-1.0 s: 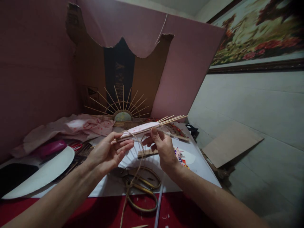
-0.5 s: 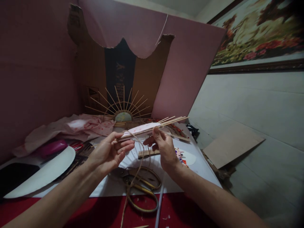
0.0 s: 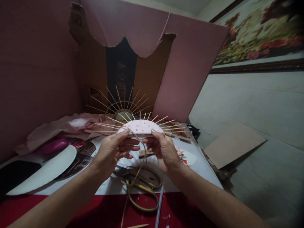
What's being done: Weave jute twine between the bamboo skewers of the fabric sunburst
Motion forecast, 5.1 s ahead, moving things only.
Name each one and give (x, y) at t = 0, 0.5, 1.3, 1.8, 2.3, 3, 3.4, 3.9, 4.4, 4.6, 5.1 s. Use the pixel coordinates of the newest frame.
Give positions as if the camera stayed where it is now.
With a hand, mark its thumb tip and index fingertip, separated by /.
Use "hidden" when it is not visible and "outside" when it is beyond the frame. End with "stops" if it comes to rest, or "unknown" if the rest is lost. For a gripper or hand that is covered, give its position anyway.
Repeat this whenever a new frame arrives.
pink fabric sunburst with bamboo skewers: (141, 127) (140, 129) (139, 130) (139, 130) (135, 131) (131, 132) (128, 131) (131, 135) (130, 138) (130, 137) (125, 131)
jute twine: (143, 162) (141, 164) (141, 163) (140, 165) (141, 165) (134, 163) (134, 162) (138, 167) (141, 168) (141, 168) (132, 166)
left hand: (130, 133)/(133, 136) (137, 136)/(136, 138) (137, 137)/(136, 136) (139, 142)/(138, 139) (132, 133)/(138, 135) (125, 132)/(128, 130) (122, 132)/(126, 130) (125, 136)/(129, 136) (127, 138)/(129, 137) (126, 138)/(130, 136) (120, 132)/(121, 130)
right hand: (152, 130)/(147, 132) (152, 131)/(148, 137) (152, 131)/(147, 137) (150, 132)/(147, 139) (147, 134)/(144, 145) (135, 144)/(134, 142) (144, 142)/(143, 146) (144, 150)/(139, 143) (141, 153)/(139, 145) (140, 152)/(139, 145) (176, 140)/(176, 142)

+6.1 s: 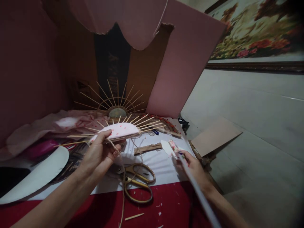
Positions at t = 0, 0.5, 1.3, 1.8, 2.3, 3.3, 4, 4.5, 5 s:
pink fabric sunburst with bamboo skewers: (118, 132) (121, 134) (123, 136) stops
jute twine: (123, 166) (127, 160) (134, 163) (134, 163) stops
floral hot glue gun: (176, 152) (156, 156) (150, 156) (150, 156) hidden hidden (154, 156) stops
left hand: (115, 133)/(115, 128) (118, 135)/(118, 135) (120, 136)/(122, 138) stops
right hand: (175, 159)/(174, 155) (153, 170)/(149, 171) (148, 168)/(142, 160) (150, 171)/(144, 161) unknown

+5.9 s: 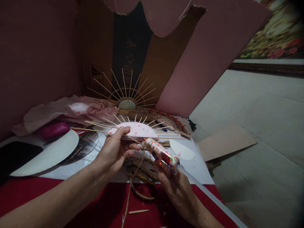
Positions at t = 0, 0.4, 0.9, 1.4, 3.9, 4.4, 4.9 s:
pink fabric sunburst with bamboo skewers: (134, 130) (134, 130) (133, 130) (134, 131) (134, 132) (131, 127) (128, 123)
jute twine: (143, 160) (142, 160) (142, 159) (142, 160) (141, 160) (138, 158) (135, 156)
floral hot glue gun: (162, 155) (165, 155) (165, 155) (165, 155) (181, 159) (191, 151) (186, 157)

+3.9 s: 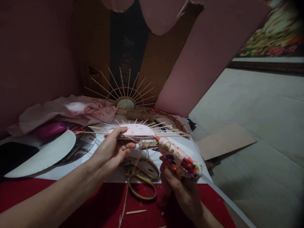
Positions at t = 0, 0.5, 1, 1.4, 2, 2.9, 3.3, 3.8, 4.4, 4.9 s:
pink fabric sunburst with bamboo skewers: (132, 131) (129, 127) (125, 122) (131, 128) stops
jute twine: (139, 160) (136, 158) (132, 156) (138, 156) stops
floral hot glue gun: (179, 158) (190, 151) (185, 156) (187, 160) stops
right hand: (167, 171)/(163, 158) (190, 154)/(188, 151) (189, 160)/(188, 155) (150, 155)/(142, 150) (148, 146)/(141, 140) (144, 148)/(137, 141) (144, 145)/(138, 140) (144, 143)/(138, 141) (145, 142)/(139, 142) (151, 143)/(146, 142)

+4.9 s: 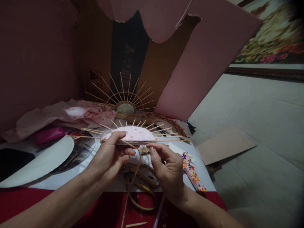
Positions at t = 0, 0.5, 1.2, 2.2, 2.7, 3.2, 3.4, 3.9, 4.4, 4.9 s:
right hand: (152, 149)/(146, 148) (153, 148)/(147, 146) (154, 142)/(152, 142) (151, 144)/(151, 146) (151, 143)/(150, 146) (151, 144)/(150, 146) (151, 143)/(150, 146) (151, 143)/(150, 146) (151, 143)/(149, 146) (150, 142)/(148, 142)

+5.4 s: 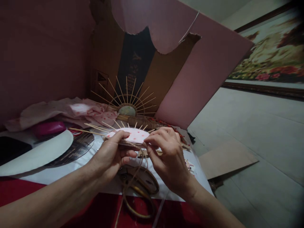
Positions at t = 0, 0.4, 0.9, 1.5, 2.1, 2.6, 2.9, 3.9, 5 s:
pink fabric sunburst with bamboo skewers: (132, 136) (131, 134) (132, 135) (130, 130) (140, 129) (140, 131) (141, 133) (140, 134) (145, 136)
jute twine: (141, 163) (140, 162) (141, 162) (138, 162) (125, 133) (149, 163) (156, 163) (141, 145) (140, 142)
left hand: (132, 135)/(134, 135) (130, 133)/(132, 133) (130, 134)/(132, 133) (130, 129)/(132, 133) (141, 135)/(141, 140) (146, 137)/(146, 141) (145, 139)/(146, 141) (140, 143)/(138, 151) (144, 148)/(144, 149)
right hand: (148, 143)/(145, 144) (149, 142)/(147, 141) (150, 143)/(148, 143) (146, 143)/(146, 139) (141, 148)/(142, 153) (152, 147)/(148, 146) (158, 141)/(153, 141) (146, 150)/(144, 157) (144, 160)/(136, 151)

